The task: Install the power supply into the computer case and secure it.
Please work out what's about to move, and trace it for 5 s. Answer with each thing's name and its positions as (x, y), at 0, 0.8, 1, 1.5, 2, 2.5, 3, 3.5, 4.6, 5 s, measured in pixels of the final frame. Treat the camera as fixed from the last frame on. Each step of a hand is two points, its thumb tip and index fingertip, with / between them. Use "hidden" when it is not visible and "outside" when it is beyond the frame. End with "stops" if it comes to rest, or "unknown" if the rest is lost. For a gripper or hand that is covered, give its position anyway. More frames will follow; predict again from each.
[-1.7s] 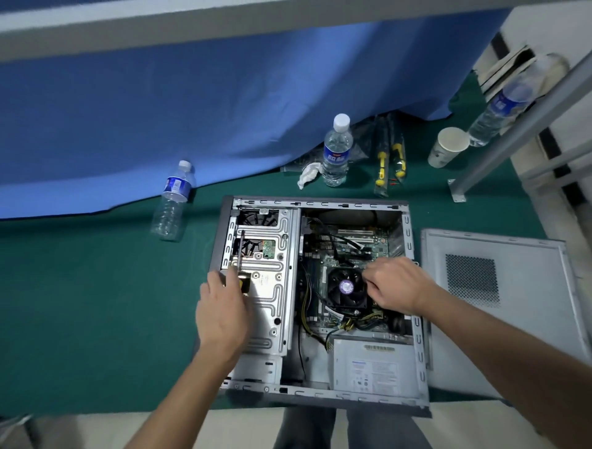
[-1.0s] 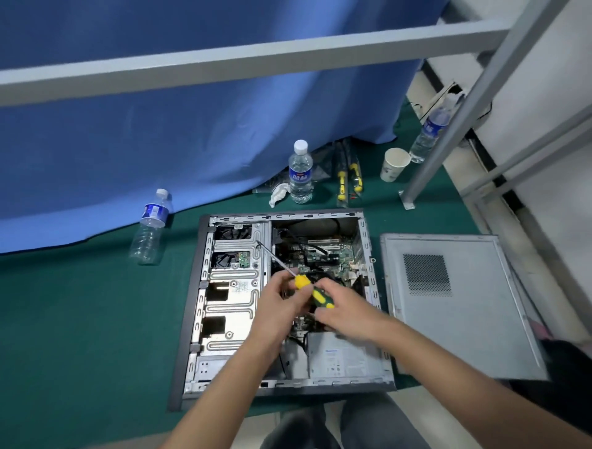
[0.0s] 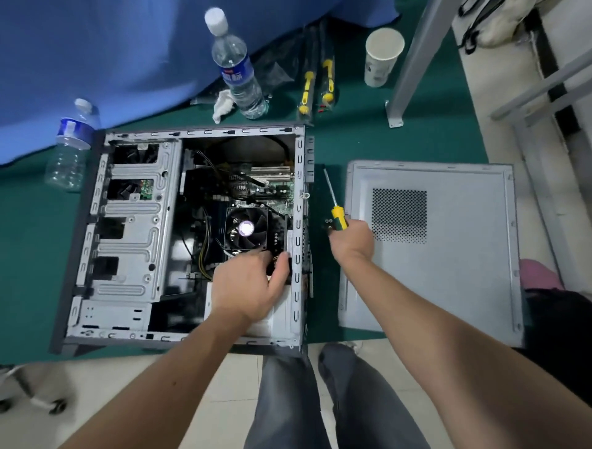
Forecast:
yellow and green screwdriver: (338, 211) (352, 225) (344, 231) (359, 256) (353, 270) (343, 274) (333, 272) (335, 268) (405, 288) (404, 296)
small metal screw: hidden hidden hidden (328, 271) (323, 282) (298, 267) (257, 242) (256, 249) (310, 258) (320, 282)
left hand: (284, 253)/(264, 281) (285, 253)/(266, 276) (284, 251)/(269, 260) (325, 286)/(329, 276) (322, 299)/(327, 294) (290, 280)/(294, 273) (243, 253)/(247, 242) (245, 257)/(250, 252) (311, 266)/(314, 263) (325, 286)/(324, 289)
right hand: (330, 230)/(332, 228) (331, 245)/(333, 244) (321, 250)/(323, 252) (332, 271)/(330, 284) (326, 292)/(323, 297) (329, 289)/(359, 306) (330, 280)/(356, 290) (337, 273)/(362, 277) (422, 308)/(414, 288) (430, 302)/(428, 290)

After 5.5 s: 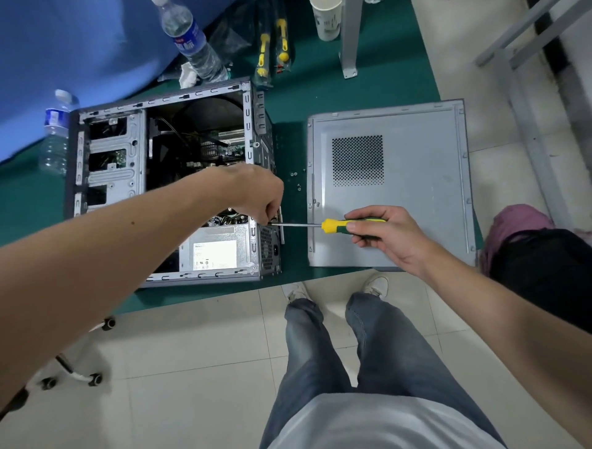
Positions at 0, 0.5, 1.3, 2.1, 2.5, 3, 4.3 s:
left hand: (269, 222)/(266, 222) (266, 221)/(263, 225) (238, 215)/(225, 226) (241, 212)/(232, 224) (205, 210)/(197, 222) (199, 216)/(199, 227) (199, 213)/(200, 227)
right hand: (348, 230)/(347, 221) (348, 226)/(344, 216) (348, 228)/(343, 216) (350, 211)/(350, 215) (351, 209)/(353, 212) (349, 204)/(348, 213) (349, 199)/(350, 218)

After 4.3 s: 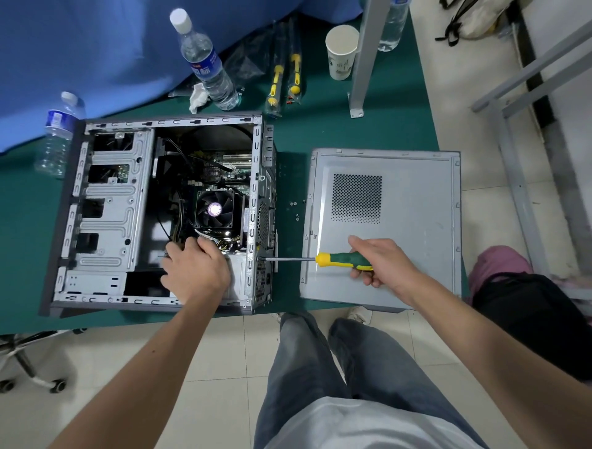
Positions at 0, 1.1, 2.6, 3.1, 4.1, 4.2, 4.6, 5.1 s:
right hand: (347, 241)/(346, 259) (350, 241)/(347, 254) (347, 242)/(350, 261) (347, 254)/(348, 258) (346, 260)/(349, 258) (346, 263)/(348, 262) (346, 260)/(347, 259) (344, 255)/(346, 261)

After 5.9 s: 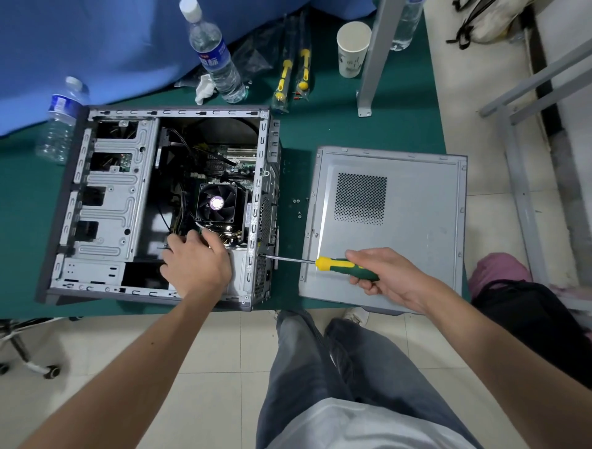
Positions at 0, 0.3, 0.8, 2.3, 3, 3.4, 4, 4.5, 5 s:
yellow and green screwdriver: (322, 264) (322, 258) (331, 238) (322, 208) (306, 263) (317, 270) (341, 287) (348, 286) (343, 292)
small metal screw: hidden hidden hidden hidden (289, 278) (298, 290) (287, 275) (290, 281) (290, 285)
left hand: (202, 231)/(196, 244) (202, 230)/(196, 243) (202, 230)/(198, 244) (202, 230)/(197, 242) (280, 276)/(280, 262) (292, 285)/(297, 282) (282, 270)/(286, 267) (281, 274)/(287, 270) (284, 277)/(283, 277)
right hand: (345, 258)/(343, 266) (345, 263)/(342, 259) (354, 243)/(347, 242) (309, 226)/(307, 227) (289, 278)/(289, 282) (300, 285)/(302, 293) (336, 292)/(356, 304) (346, 289)/(366, 300) (351, 304)/(348, 295)

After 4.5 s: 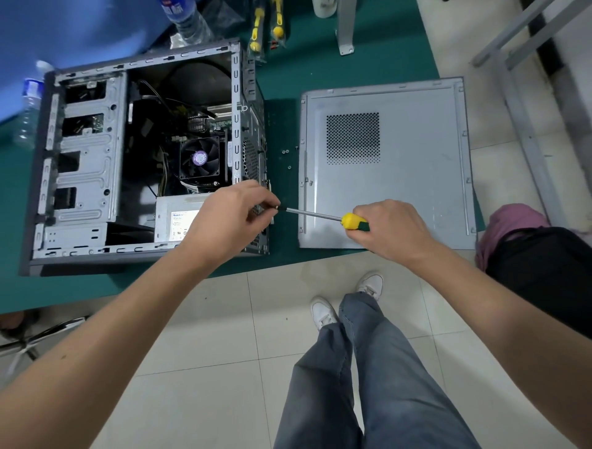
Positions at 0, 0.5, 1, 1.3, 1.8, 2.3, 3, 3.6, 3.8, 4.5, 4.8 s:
yellow and green screwdriver: (349, 220) (345, 230) (328, 245) (324, 248) (322, 250) (322, 246) (321, 243) stops
small metal screw: (280, 207) (285, 224) (275, 246) (271, 248) stops
left hand: (272, 207)/(278, 203) (279, 220)/(278, 222) (275, 245)/(275, 242) (271, 246)/(271, 244) (269, 241)/(267, 243) (255, 201)/(241, 171) (244, 196)/(226, 164) stops
right hand: (347, 224)/(369, 231) (355, 240)/(350, 232) (336, 248)/(329, 238) (331, 250)/(325, 243) (326, 256)/(321, 247) (334, 253)/(330, 237) (344, 223)/(344, 235) (343, 224)/(348, 230) (342, 226)/(346, 231) (344, 229)/(347, 230) (342, 226)/(346, 235)

